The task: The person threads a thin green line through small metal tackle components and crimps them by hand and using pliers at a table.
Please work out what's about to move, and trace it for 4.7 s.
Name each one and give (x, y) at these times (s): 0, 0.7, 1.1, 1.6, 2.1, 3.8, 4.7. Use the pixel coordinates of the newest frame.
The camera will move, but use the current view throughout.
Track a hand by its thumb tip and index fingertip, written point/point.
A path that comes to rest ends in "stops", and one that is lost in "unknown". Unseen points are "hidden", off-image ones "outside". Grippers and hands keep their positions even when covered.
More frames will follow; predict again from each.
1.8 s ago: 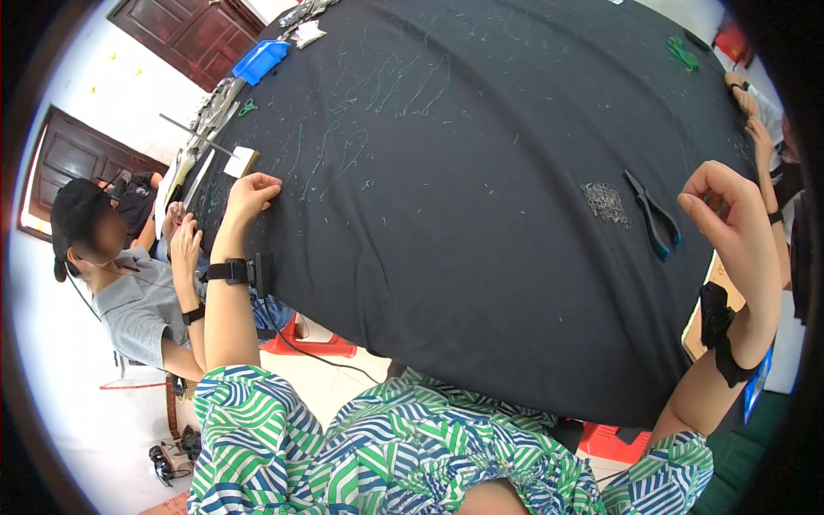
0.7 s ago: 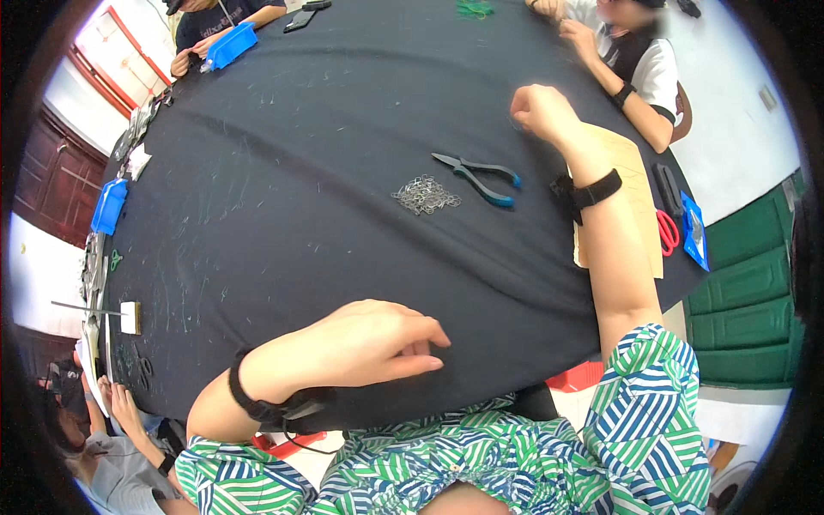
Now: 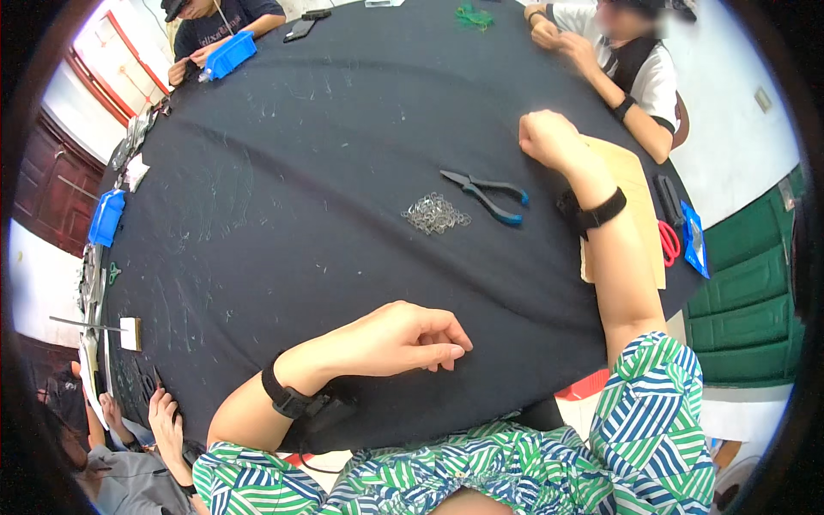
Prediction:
thin green line: (521, 134) (386, 223) (362, 223) (409, 253) (396, 243) (396, 240) (401, 238)
small metal fishing hook: hidden hidden hidden hidden hidden (461, 215) (405, 231)
left hand: (457, 350)/(462, 348) (332, 249)/(342, 266) (302, 232)/(301, 229) (392, 250)/(395, 255) (384, 238)/(382, 247) (390, 236)/(395, 245) (393, 236)/(394, 242)
right hand: (526, 140)/(527, 139) (456, 220)/(464, 208) (443, 219)/(449, 209) (429, 253)/(430, 245) (416, 242)/(422, 231) (474, 207)/(474, 202) (421, 222)/(420, 220)

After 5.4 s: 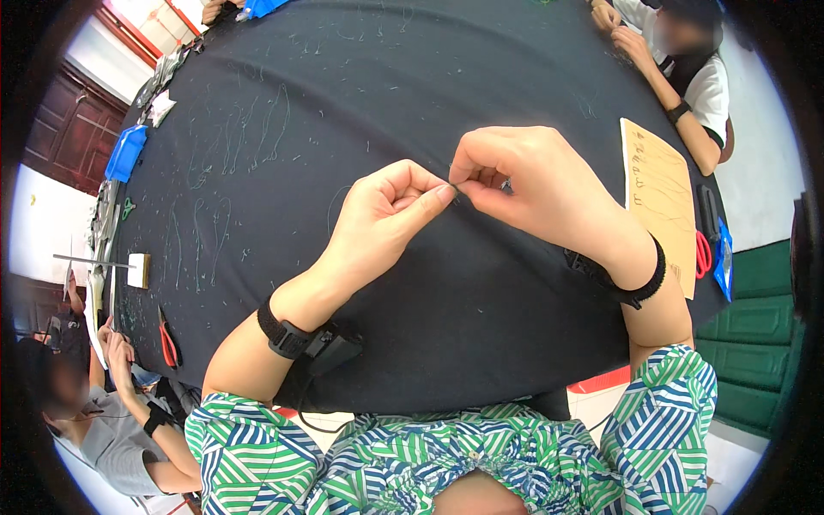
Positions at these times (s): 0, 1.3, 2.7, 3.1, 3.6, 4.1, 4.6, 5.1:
thin green line: (455, 189) (450, 188) (446, 183) (444, 180) (447, 180) (447, 179) (420, 159) (462, 156)
small metal fishing hook: (453, 185) (453, 189) (448, 180) (445, 176) (448, 177) (445, 177) (426, 137) (400, 144)
left hand: (449, 191)/(445, 197) (437, 175)/(440, 190) (436, 175)/(444, 190) (435, 171)/(439, 186) (437, 179)/(438, 188) (437, 178)/(436, 189) (405, 141)/(422, 149) (384, 143)/(395, 151)
right hand: (470, 184)/(472, 175) (476, 189)/(480, 182) (463, 190)/(463, 172) (465, 179)/(468, 168) (474, 181)/(473, 165) (469, 170)/(463, 153) (411, 256)/(381, 236) (615, 55)/(588, 88)

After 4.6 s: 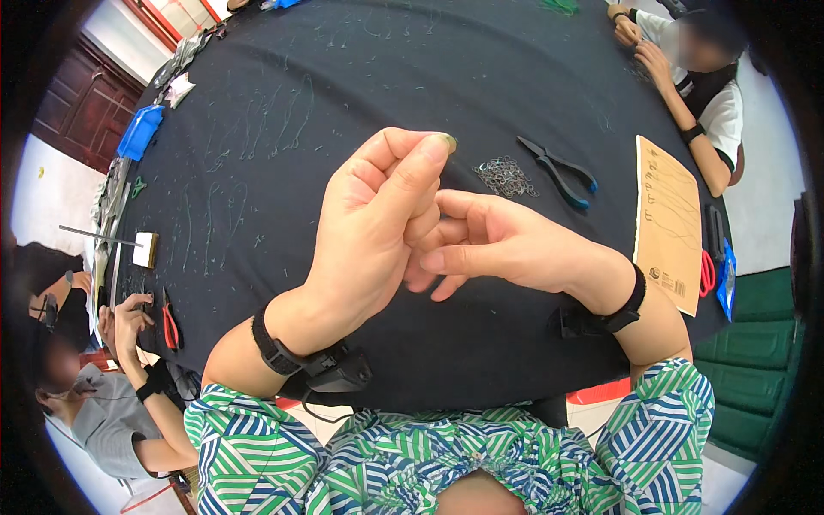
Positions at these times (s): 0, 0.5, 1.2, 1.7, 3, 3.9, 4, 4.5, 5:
thin green line: (444, 161) (485, 161) (457, 181) (471, 187) stops
small metal fishing hook: (452, 140) (424, 145) (449, 163) (467, 180) (473, 187) (472, 189) (469, 191) (473, 185) (474, 186)
left hand: (432, 142)/(448, 152) (409, 142)/(419, 151) (439, 164)/(441, 168) (454, 184)/(453, 188) (462, 193)/(462, 196) (461, 191)/(454, 199) (459, 192)/(452, 198) (461, 190)/(457, 194) (462, 188)/(463, 192)
right hand: (428, 253)/(399, 232) (635, 77)/(607, 107) (543, 109)/(520, 78) (513, 161)/(501, 138) (496, 175)/(498, 167) (502, 187)/(504, 179) (499, 190)/(505, 183) (505, 176)/(513, 170) (501, 182)/(504, 173)

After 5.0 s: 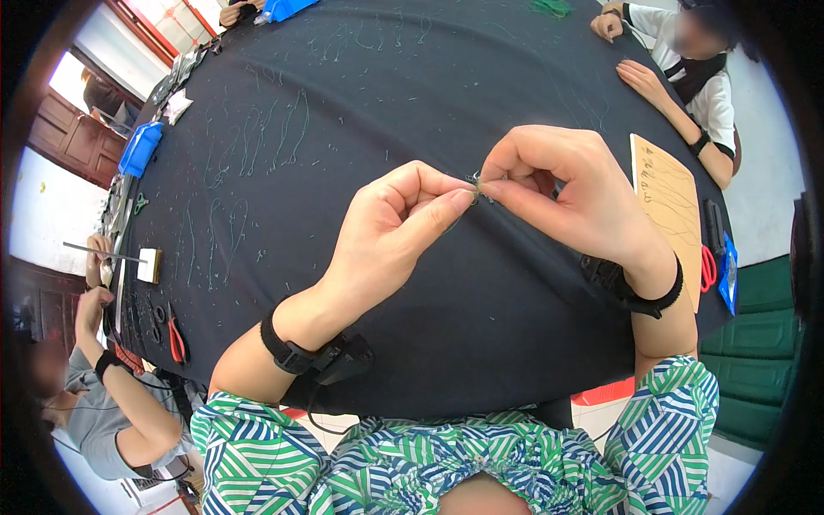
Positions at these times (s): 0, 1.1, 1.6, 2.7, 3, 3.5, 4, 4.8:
thin green line: (476, 194) (465, 206) (470, 198) (459, 193) (449, 189) (447, 165) (447, 183) (450, 188)
small metal fishing hook: (475, 193) (469, 192) (470, 191) (460, 184) (451, 172) (438, 161) (441, 166) (451, 182)
left hand: (463, 196)/(464, 200) (460, 193)/(457, 202) (459, 191)/(456, 202) (453, 184)/(449, 196) (440, 175)/(435, 183) (428, 167)/(417, 177) (431, 172)/(420, 180) (439, 187)/(427, 191)
right hand: (501, 189)/(504, 179) (486, 212)/(487, 181) (491, 194)/(492, 166) (466, 195)/(458, 203) (456, 198)/(456, 202) (462, 189)/(463, 183) (467, 200)/(479, 191) (453, 196)/(455, 205)

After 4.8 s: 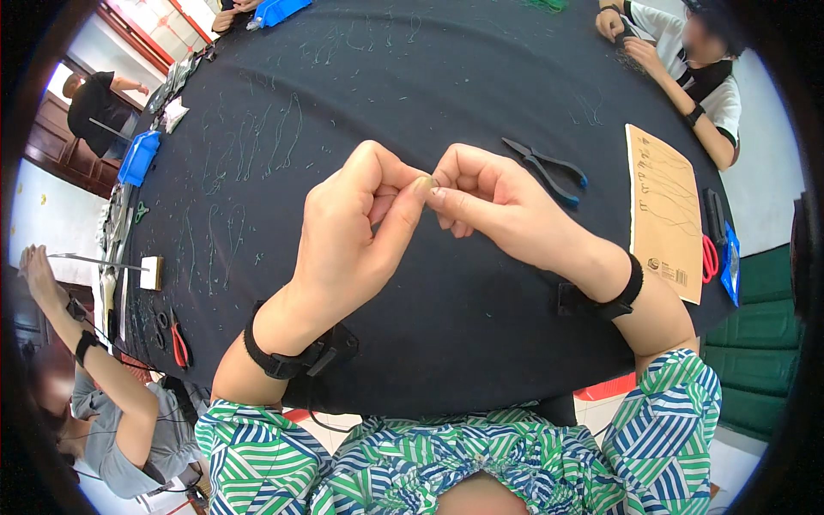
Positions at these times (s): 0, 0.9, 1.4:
right hand: (433, 195)/(438, 204) (458, 179)/(460, 162) (434, 188)/(442, 196)

